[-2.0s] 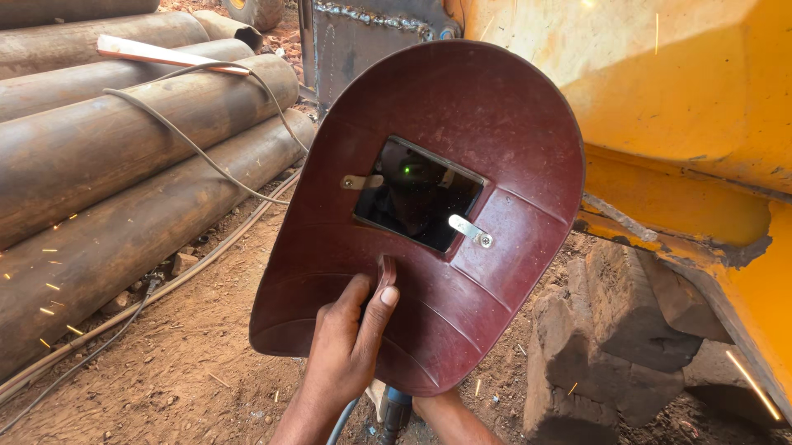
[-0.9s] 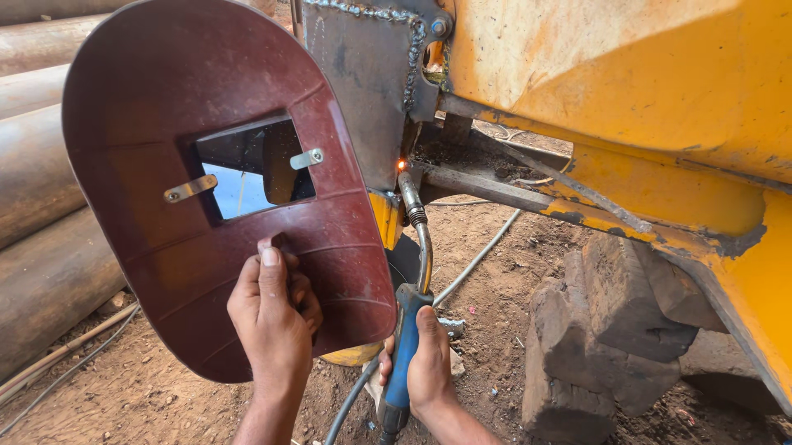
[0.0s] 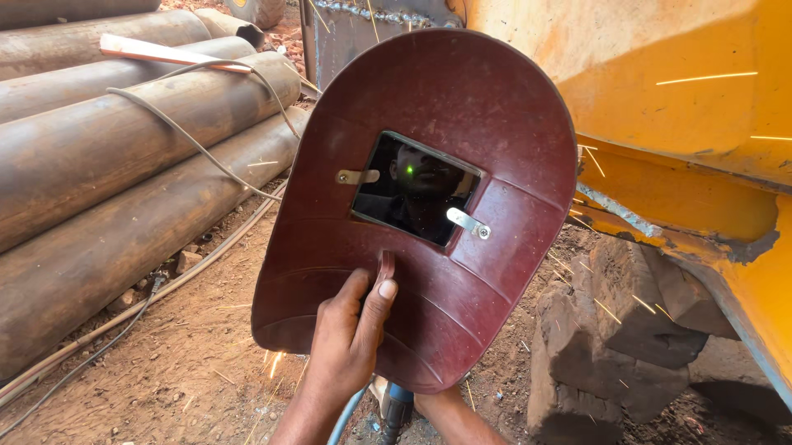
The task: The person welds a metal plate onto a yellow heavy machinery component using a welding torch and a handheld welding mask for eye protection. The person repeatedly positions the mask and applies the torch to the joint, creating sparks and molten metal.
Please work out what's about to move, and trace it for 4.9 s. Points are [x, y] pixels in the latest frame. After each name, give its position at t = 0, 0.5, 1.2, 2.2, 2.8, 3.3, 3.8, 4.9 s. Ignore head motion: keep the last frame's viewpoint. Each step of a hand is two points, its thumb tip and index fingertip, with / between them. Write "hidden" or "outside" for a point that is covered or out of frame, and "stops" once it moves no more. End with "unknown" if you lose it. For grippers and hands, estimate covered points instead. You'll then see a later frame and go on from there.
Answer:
maroon handheld welding mask: [415, 210] [411, 209] [215, 189] [429, 224] [418, 221] [230, 193] [299, 193] [421, 220]
blue-handled welding torch: [397, 399] [397, 399] [409, 332] [388, 402] [388, 401] [409, 336] [393, 378] [389, 402]
left hand: [391, 283]/[384, 307] [386, 281]/[382, 303] [242, 247]/[275, 266] [395, 293]/[380, 308] [386, 289]/[375, 307] [259, 253]/[290, 273] [315, 262]/[331, 281] [390, 290]/[381, 315]
right hand: [400, 319]/[391, 319] [408, 325]/[397, 323] [435, 317]/[397, 314] [390, 318]/[382, 314] [380, 322]/[380, 311] [435, 321]/[396, 319] [430, 321]/[389, 331] [381, 325]/[382, 313]

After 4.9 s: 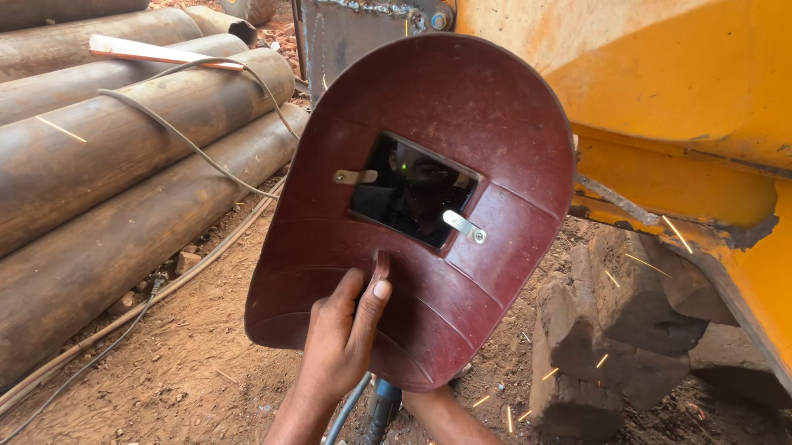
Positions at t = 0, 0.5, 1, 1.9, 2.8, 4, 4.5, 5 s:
maroon handheld welding mask: [411, 211] [232, 190] [257, 189] [421, 214] [260, 190] [231, 189] [412, 213] [418, 211]
blue-handled welding torch: [386, 394] [403, 335] [408, 330] [390, 394] [406, 329] [409, 327] [392, 396] [394, 395]
left hand: [381, 282]/[374, 308] [263, 252]/[292, 272] [283, 254]/[307, 279] [390, 288]/[382, 309] [284, 251]/[307, 276] [270, 254]/[296, 276] [382, 284]/[373, 300] [388, 286]/[378, 304]
right hand: [376, 318]/[377, 307] [427, 319]/[390, 318] [430, 307]/[384, 328] [399, 309]/[380, 311] [428, 310]/[381, 323] [438, 309]/[393, 313] [383, 324]/[383, 314] [386, 321]/[389, 303]

